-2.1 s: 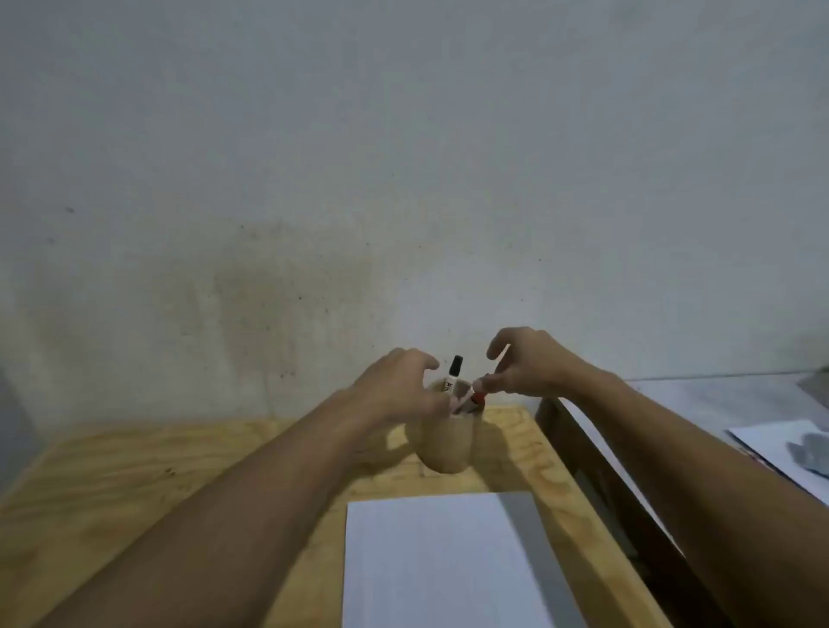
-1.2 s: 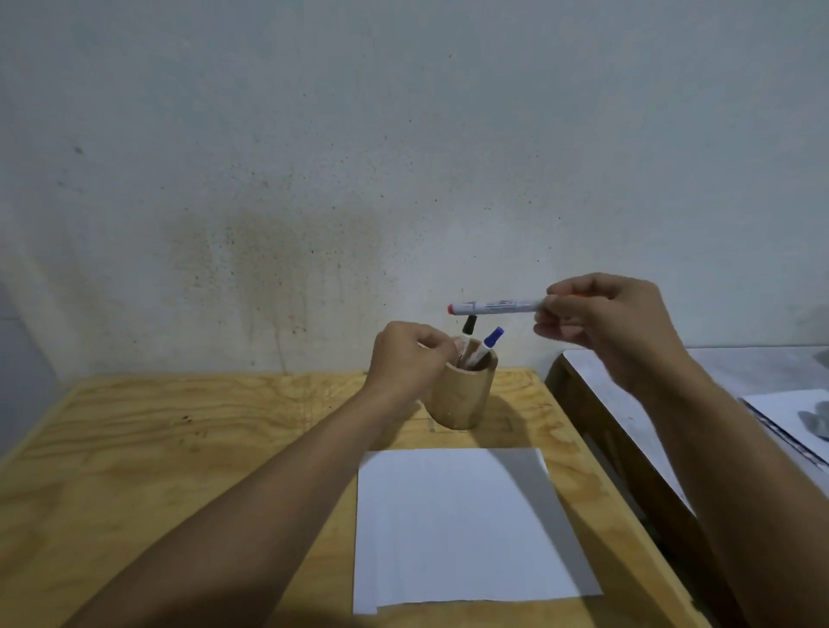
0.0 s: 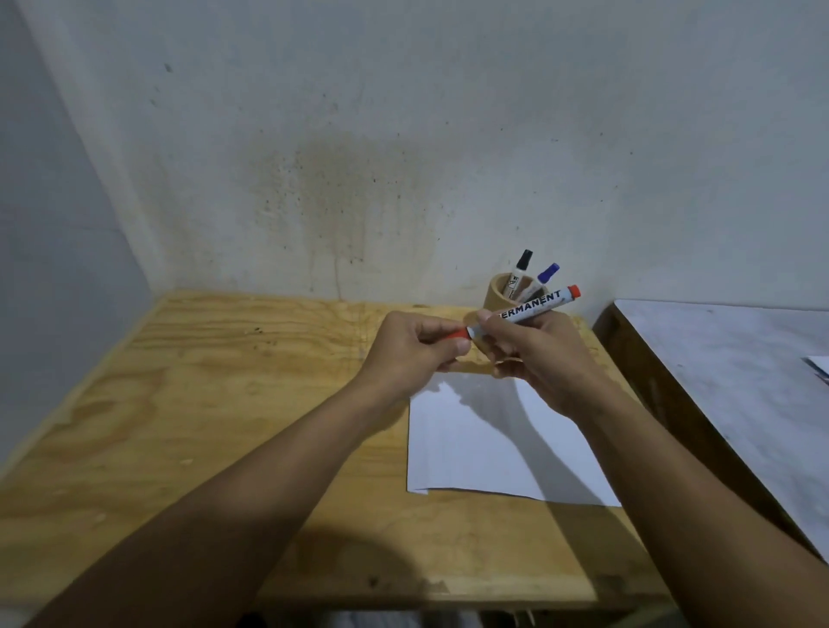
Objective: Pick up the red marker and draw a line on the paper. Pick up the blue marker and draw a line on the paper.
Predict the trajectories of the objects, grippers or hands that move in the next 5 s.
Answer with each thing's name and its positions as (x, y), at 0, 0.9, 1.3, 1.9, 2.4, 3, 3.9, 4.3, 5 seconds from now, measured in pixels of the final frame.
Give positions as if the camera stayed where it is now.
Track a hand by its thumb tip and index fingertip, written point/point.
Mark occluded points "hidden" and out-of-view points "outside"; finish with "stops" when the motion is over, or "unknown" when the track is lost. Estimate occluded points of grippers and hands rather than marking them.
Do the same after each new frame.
red marker: (521, 312) (495, 341) (480, 339) (464, 350) (462, 354) (464, 354) (488, 321) (489, 318) (560, 229)
red marker cap: (455, 337) hidden hidden (377, 362) (377, 362) (377, 362) (406, 332) (426, 326) hidden
left hand: (466, 344)/(468, 331) (362, 361)/(377, 363) (412, 390)/(404, 368) (426, 418)/(412, 384) (425, 419)/(411, 385) (427, 418)/(413, 384) (395, 338)/(400, 332) (415, 332)/(419, 329) (477, 319)/(479, 296)
right hand: (480, 315)/(481, 330) (461, 344)/(460, 354) (438, 355)/(450, 350) (426, 364)/(438, 364) (424, 365)/(436, 366) (427, 367)/(436, 368) (454, 320)/(463, 322) (457, 317)/(466, 317) (574, 241)/(562, 239)

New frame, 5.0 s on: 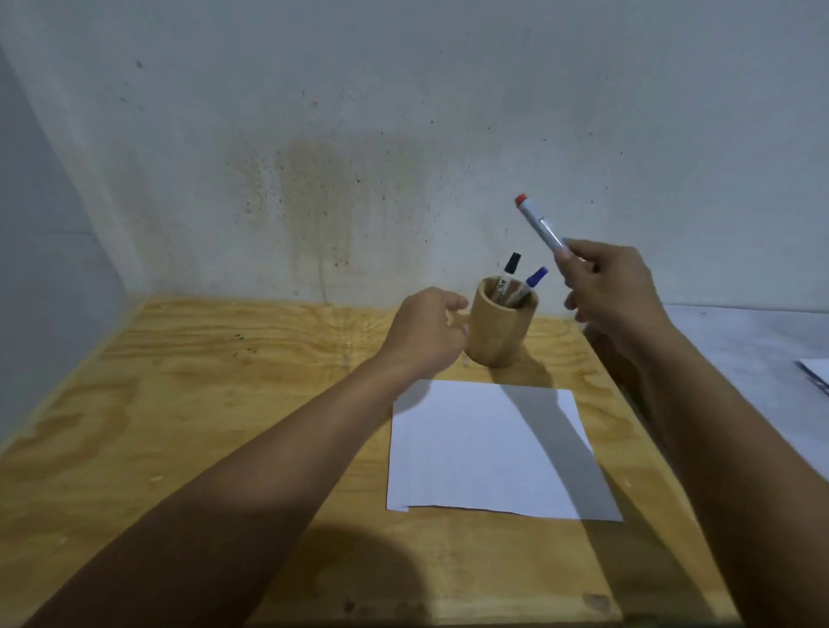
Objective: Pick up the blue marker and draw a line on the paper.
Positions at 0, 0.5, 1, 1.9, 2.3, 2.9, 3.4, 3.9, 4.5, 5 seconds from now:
red marker: (547, 233) (528, 294) stops
blue marker: (523, 290) (529, 276) (534, 262) (466, 315) (457, 317) (482, 313) (455, 354) (457, 358) (456, 359) (469, 354)
blue marker cap: (536, 277) (547, 252) (557, 228) (428, 287) (388, 311) (368, 364) stops
left hand: (463, 325)/(465, 300) (462, 335)/(492, 298) (459, 338)/(492, 293) (423, 294)/(433, 287) (387, 299)/(382, 316) (380, 372)/(361, 353) (406, 417)/(396, 392) (405, 415)/(397, 386) (404, 416)/(398, 385) (402, 409)/(390, 378)
right hand: (562, 245)/(550, 242) (528, 289)/(552, 270) (540, 242)/(547, 245) (456, 324)/(467, 296) (461, 326)/(467, 317) (450, 325)/(442, 321) (414, 376)/(417, 370) (417, 373)/(424, 371) (416, 379)/(424, 378) (424, 366)/(430, 364)

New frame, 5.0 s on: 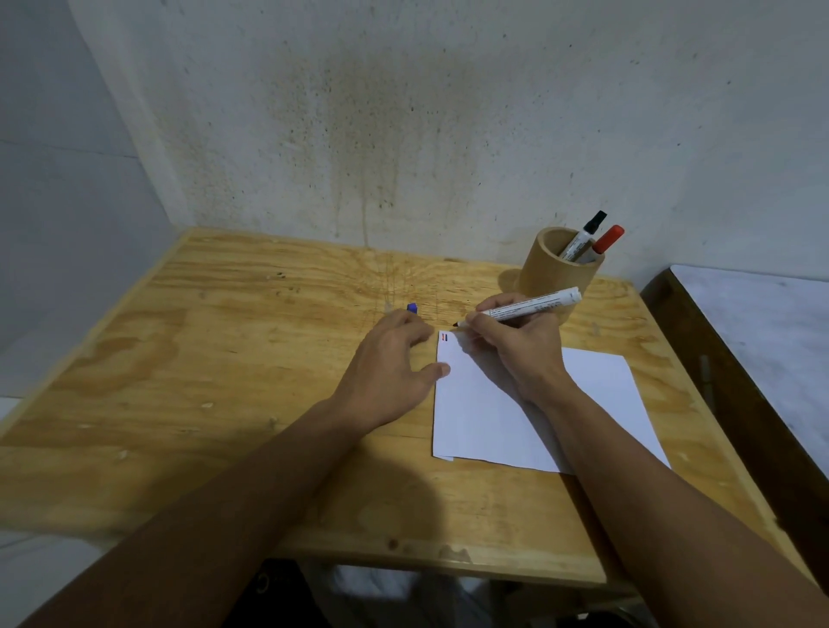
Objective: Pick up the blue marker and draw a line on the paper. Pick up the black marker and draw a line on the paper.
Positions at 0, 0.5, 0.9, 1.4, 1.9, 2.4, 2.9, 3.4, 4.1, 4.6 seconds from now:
blue marker: (523, 308) (537, 267) (562, 248) (629, 213) (611, 201) (588, 238) stops
black marker: (580, 240) (580, 240) (580, 240) (580, 240) (580, 240) (602, 197) (628, 147) (651, 210) (505, 267) (543, 311)
blue marker cap: (412, 308) (434, 287) (477, 262) (534, 232) (558, 229) (580, 227) (599, 224) stops
black marker cap: (595, 221) (595, 221) (595, 221) (595, 221) (595, 221) (630, 163) (672, 93) (576, 173) (477, 256) hidden
left hand: (446, 359)/(434, 327) (426, 288)/(429, 279) (470, 265)/(475, 259) (526, 232)/(525, 230) (520, 278)/(547, 247) (511, 290)/(547, 243) (505, 288)/(551, 241) (544, 225)/(537, 196) (469, 253)/(477, 248) (408, 297)/(411, 302)
right hand: (471, 318)/(478, 316) (498, 269)/(502, 266) (516, 250)/(522, 255) (575, 216)/(559, 229) (638, 184)/(633, 192) (591, 225)/(606, 222) (653, 92)/(646, 96) (592, 196)/(591, 177) (491, 270)/(503, 264) (527, 278)/(504, 275)

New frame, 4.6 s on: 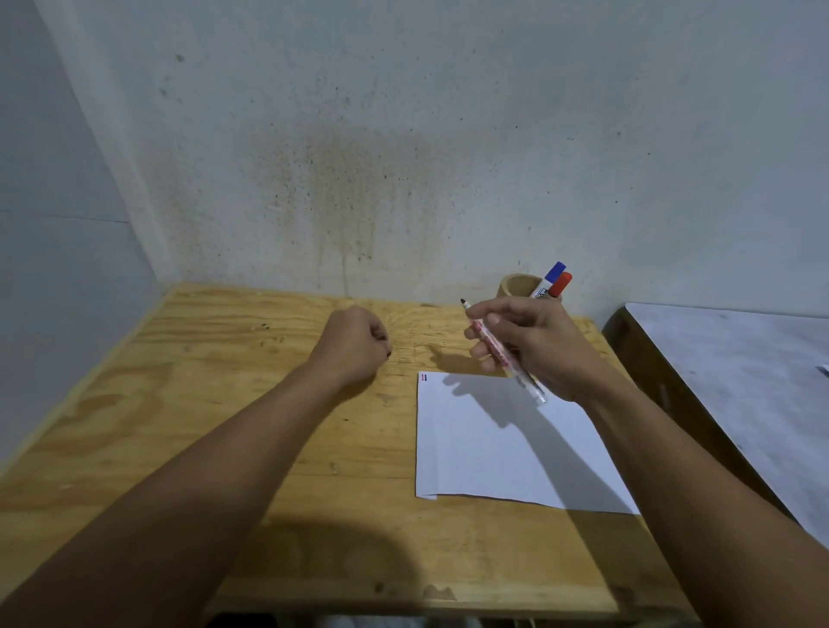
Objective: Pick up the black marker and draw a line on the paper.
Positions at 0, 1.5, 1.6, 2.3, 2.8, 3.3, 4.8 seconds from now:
black marker: (505, 354) (481, 356) (480, 356) (484, 356) (498, 317) (519, 297) (570, 256)
black marker cap: hidden (387, 349) (387, 349) (387, 349) (392, 351) (437, 310) (589, 220)
left hand: (387, 343)/(390, 348) (435, 399)/(420, 368) (436, 399)/(420, 368) (436, 402)/(420, 370) (383, 349)/(395, 342) (430, 316)/(438, 307) (488, 327)/(512, 290)
right hand: (493, 322)/(473, 320) (442, 372)/(451, 369) (441, 373)/(450, 369) (446, 373)/(453, 369) (475, 317)/(479, 312) (479, 293)/(486, 298) (565, 236)/(562, 232)

